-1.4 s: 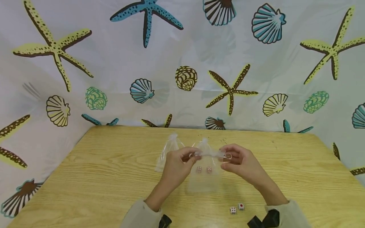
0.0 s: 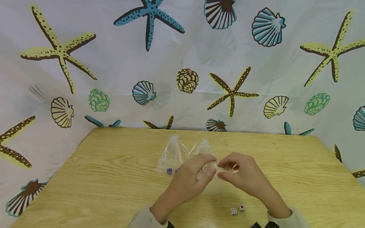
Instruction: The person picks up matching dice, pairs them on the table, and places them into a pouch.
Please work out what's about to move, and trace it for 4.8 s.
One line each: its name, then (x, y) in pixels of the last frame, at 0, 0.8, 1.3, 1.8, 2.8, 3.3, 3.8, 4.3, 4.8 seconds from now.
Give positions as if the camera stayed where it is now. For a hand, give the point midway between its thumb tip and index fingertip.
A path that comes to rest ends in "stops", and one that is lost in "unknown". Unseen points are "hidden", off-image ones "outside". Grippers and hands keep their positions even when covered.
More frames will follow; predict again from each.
sheer white drawstring pouch: (213, 177) (215, 178) (214, 176) (211, 172) stops
left hand: (203, 160) (199, 165) (199, 162) (197, 163) stops
right hand: (205, 165) (206, 167) (205, 164) (203, 163) (214, 172) (223, 191) (226, 199) (225, 200) (224, 196)

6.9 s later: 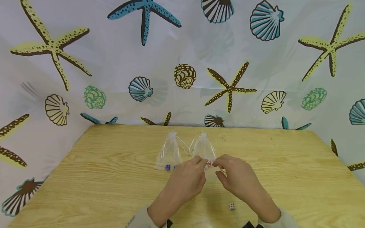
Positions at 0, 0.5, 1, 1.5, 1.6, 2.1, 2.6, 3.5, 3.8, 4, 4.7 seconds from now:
white die with colored pips: (232, 206) (232, 206) (232, 206) (232, 206) (232, 206) (232, 206) (232, 205) (233, 186) (229, 177) (223, 173) (211, 172)
right hand: (202, 164) (203, 164) (204, 167) (213, 176) (215, 179) (217, 196) (217, 199) (217, 180) (214, 173) (209, 168) (199, 168)

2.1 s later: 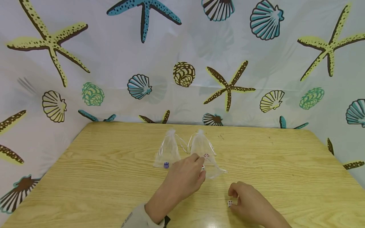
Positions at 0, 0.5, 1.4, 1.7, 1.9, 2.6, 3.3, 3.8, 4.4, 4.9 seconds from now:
white die with colored pips: (203, 168) (203, 169) hidden hidden hidden hidden hidden (203, 171) (200, 178) (201, 178)
white die with colored pips: (230, 203) (230, 203) (231, 184) (227, 175) (222, 171) (209, 170) (207, 175) (209, 171) (206, 178) (207, 177)
left hand: (192, 161) (192, 162) (192, 162) (192, 163) (192, 163) (192, 163) (193, 161) (189, 158) (184, 152) (176, 152)
right hand: (215, 194) (215, 197) (215, 178) (212, 171) (208, 167) (197, 166) (198, 169) (203, 162) (203, 156) (210, 155)

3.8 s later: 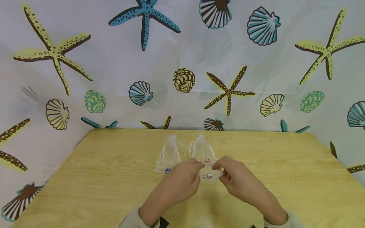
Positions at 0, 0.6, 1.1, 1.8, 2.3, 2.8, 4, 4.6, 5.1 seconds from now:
sheer white drawstring pouch: (208, 174) (205, 174) (205, 174) (202, 176) (203, 177) (211, 181) (240, 161) (237, 157) (235, 159)
white die with colored pips: (204, 175) (202, 183) (202, 183) (201, 186) (201, 185) (210, 194) (237, 175) stops
white die with colored pips: (210, 175) (207, 183) (208, 182) (207, 185) (208, 186) (216, 195) (243, 175) stops
left hand: (190, 163) (185, 157) (177, 157) (166, 158) (161, 163) (170, 163) (200, 145) (200, 147) (201, 153)
right hand: (204, 166) (204, 160) (211, 160) (221, 161) (225, 161) (233, 157) (254, 141) (242, 144) (236, 152)

